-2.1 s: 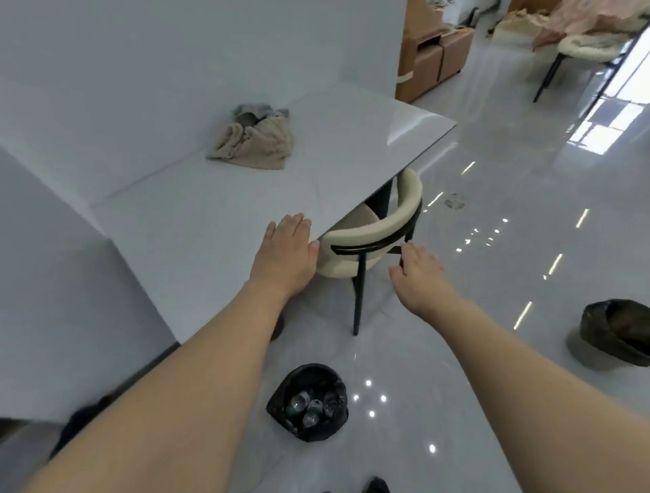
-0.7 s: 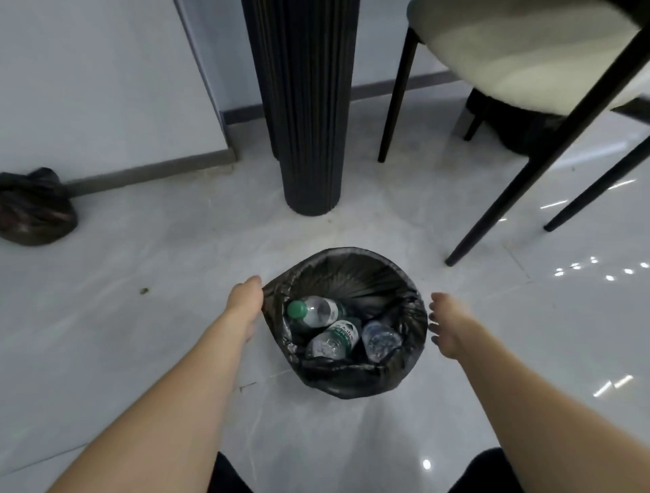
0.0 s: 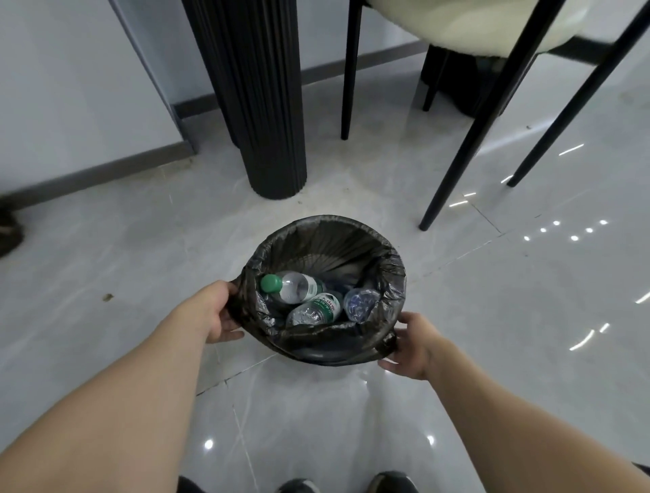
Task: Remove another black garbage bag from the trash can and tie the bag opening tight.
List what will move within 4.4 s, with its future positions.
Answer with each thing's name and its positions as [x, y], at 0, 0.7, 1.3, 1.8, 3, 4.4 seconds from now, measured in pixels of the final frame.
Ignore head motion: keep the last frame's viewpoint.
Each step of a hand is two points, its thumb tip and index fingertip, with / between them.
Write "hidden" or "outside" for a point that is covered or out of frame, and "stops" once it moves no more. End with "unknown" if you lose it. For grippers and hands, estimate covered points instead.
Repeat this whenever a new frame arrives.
black garbage bag with plastic bottles: [320, 292] [320, 279] [326, 274] [402, 185] [616, 331] [574, 344]
left hand: [238, 296]/[247, 299] [239, 287]/[245, 284] [237, 184]/[248, 188] outside [607, 334]/[604, 259] [520, 304]/[530, 309]
right hand: [392, 320]/[380, 330] [397, 298]/[391, 291] [413, 222]/[407, 226] [562, 68]/[543, 81] outside [628, 335]/[623, 317]

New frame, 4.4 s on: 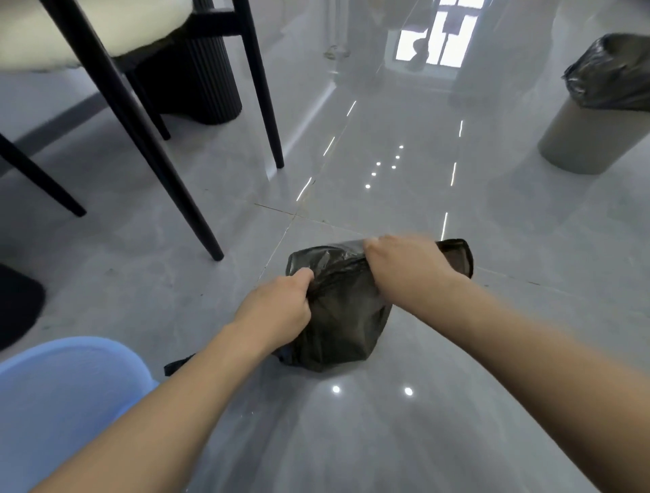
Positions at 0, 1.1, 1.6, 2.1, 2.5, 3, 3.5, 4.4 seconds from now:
black garbage bag with plastic bottles: [340, 310] [355, 343] [366, 354] [345, 275] [327, 297] [340, 302] [319, 300] [311, 314]
left hand: [299, 291]/[308, 291] [285, 400]/[282, 407] [291, 380]/[293, 385] [288, 297]/[301, 285] [289, 339]/[294, 324] [291, 338]/[298, 337] [294, 377]/[284, 375] [253, 302]/[256, 301]
right hand: [382, 261]/[373, 246] [380, 376]/[429, 374] [380, 396]/[394, 423] [386, 266]/[367, 279] [374, 319]/[392, 338] [378, 298]/[372, 314] [339, 270]/[312, 273] [296, 330]/[291, 336]

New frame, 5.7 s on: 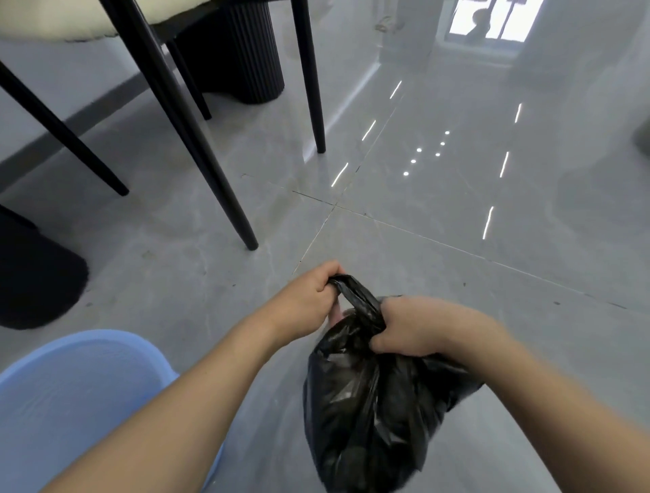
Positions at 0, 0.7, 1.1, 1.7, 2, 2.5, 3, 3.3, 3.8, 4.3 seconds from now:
black garbage bag with plastic bottles: [376, 391] [376, 316] [372, 362] [365, 360] [363, 371] [364, 365] [360, 367] [359, 364] [367, 379] [367, 322]
left hand: [333, 285]/[348, 293] [338, 261]/[355, 263] [358, 296]/[362, 288] [341, 338]/[340, 304] [321, 338]/[329, 322] [344, 345]/[336, 326] [308, 333]/[321, 334] [288, 327]/[280, 346] [303, 362]/[307, 337] [343, 347]/[337, 346]
right hand: [369, 343]/[381, 336] [390, 296]/[387, 293] [384, 312]/[378, 303] [371, 313]/[395, 314] [376, 326]/[408, 320] [386, 303]/[386, 316] [399, 257]/[404, 262] [398, 290]/[415, 299] [377, 333]/[430, 348] [389, 264]/[395, 268]

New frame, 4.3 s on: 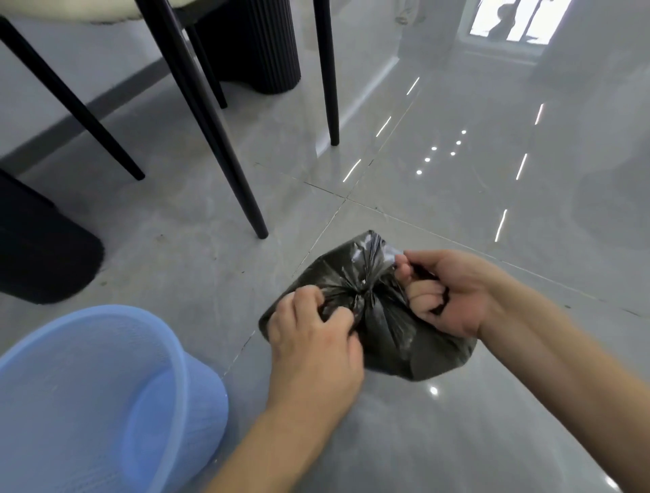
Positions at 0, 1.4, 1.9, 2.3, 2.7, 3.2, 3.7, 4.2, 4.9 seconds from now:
black garbage bag with plastic bottles: [374, 313] [396, 371] [394, 361] [381, 365] [386, 358] [396, 359] [401, 359] [389, 355] [327, 298]
left hand: [348, 336]/[343, 335] [323, 306]/[339, 308] [334, 300]/[343, 289] [333, 330]/[321, 305] [353, 343]/[350, 338] [356, 349]/[353, 343] [372, 352]/[361, 332] [311, 328]/[304, 352] [317, 325]/[278, 289]
right hand: [398, 257]/[404, 261] [376, 341]/[374, 335] [373, 323]/[364, 310] [371, 318]/[370, 320] [371, 310]/[385, 320] [367, 313]/[382, 318] [391, 311]/[382, 316] [388, 290]/[403, 302] [328, 298]/[345, 305]

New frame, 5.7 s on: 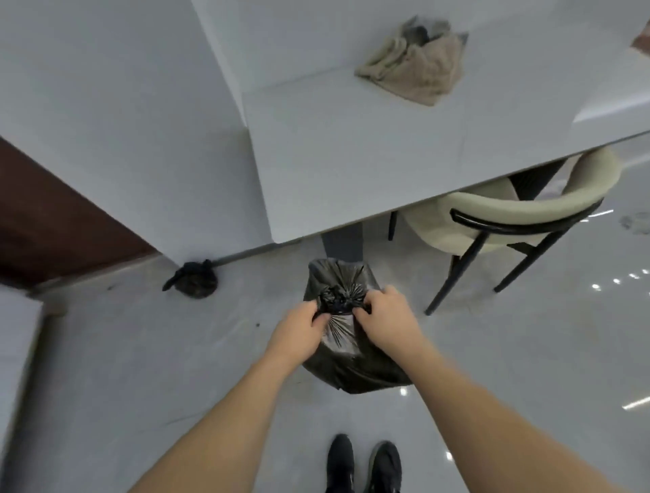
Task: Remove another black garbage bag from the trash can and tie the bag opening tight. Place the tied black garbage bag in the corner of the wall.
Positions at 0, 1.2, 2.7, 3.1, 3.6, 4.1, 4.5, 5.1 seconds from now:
black garbage bag with plastic bottles: [348, 330] [114, 249] [227, 275] [227, 275] [227, 275] [227, 275] hidden hidden
left hand: [328, 312]/[328, 310] [89, 241]/[96, 238] [169, 233]/[168, 229] outside outside [117, 28]/outside [421, 118]/[443, 69] unknown
right hand: [356, 305]/[367, 308] [124, 229]/[128, 227] [189, 228]/[194, 221] [67, 73]/[77, 52] [26, 5]/outside [192, 46]/[215, 11] [554, 215]/[647, 171] unknown

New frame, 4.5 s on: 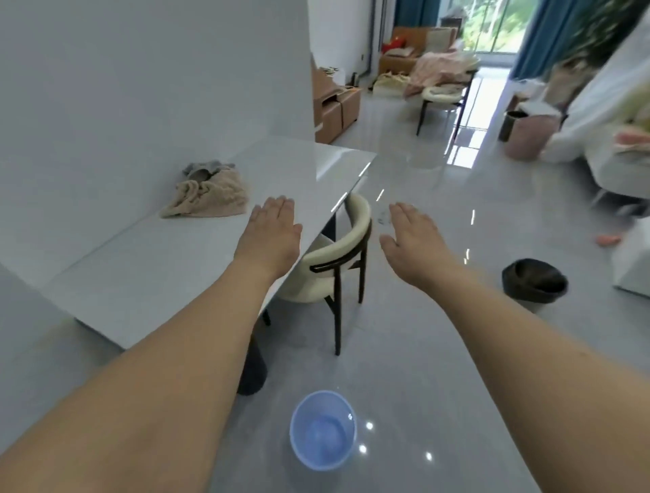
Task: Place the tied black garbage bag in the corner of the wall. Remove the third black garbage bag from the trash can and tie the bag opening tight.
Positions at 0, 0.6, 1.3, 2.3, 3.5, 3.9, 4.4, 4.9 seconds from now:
thin translucent black garbage bag: [534, 280] [534, 280] [534, 280] [534, 280] [538, 280] [542, 279] [544, 277] [549, 272]
left hand: [296, 223]/[286, 196] [637, 241]/[632, 216] [649, 199]/[640, 187] [520, 263]/[513, 266] [507, 278]/[515, 279] [513, 272]/[516, 272] [520, 256]/[527, 256] [523, 251]/[532, 247]
right hand: [385, 232]/[395, 201] outside outside [583, 280]/[580, 284] [567, 293]/[565, 291] [567, 286]/[569, 285] [578, 270]/[575, 270] [589, 263]/[580, 256]

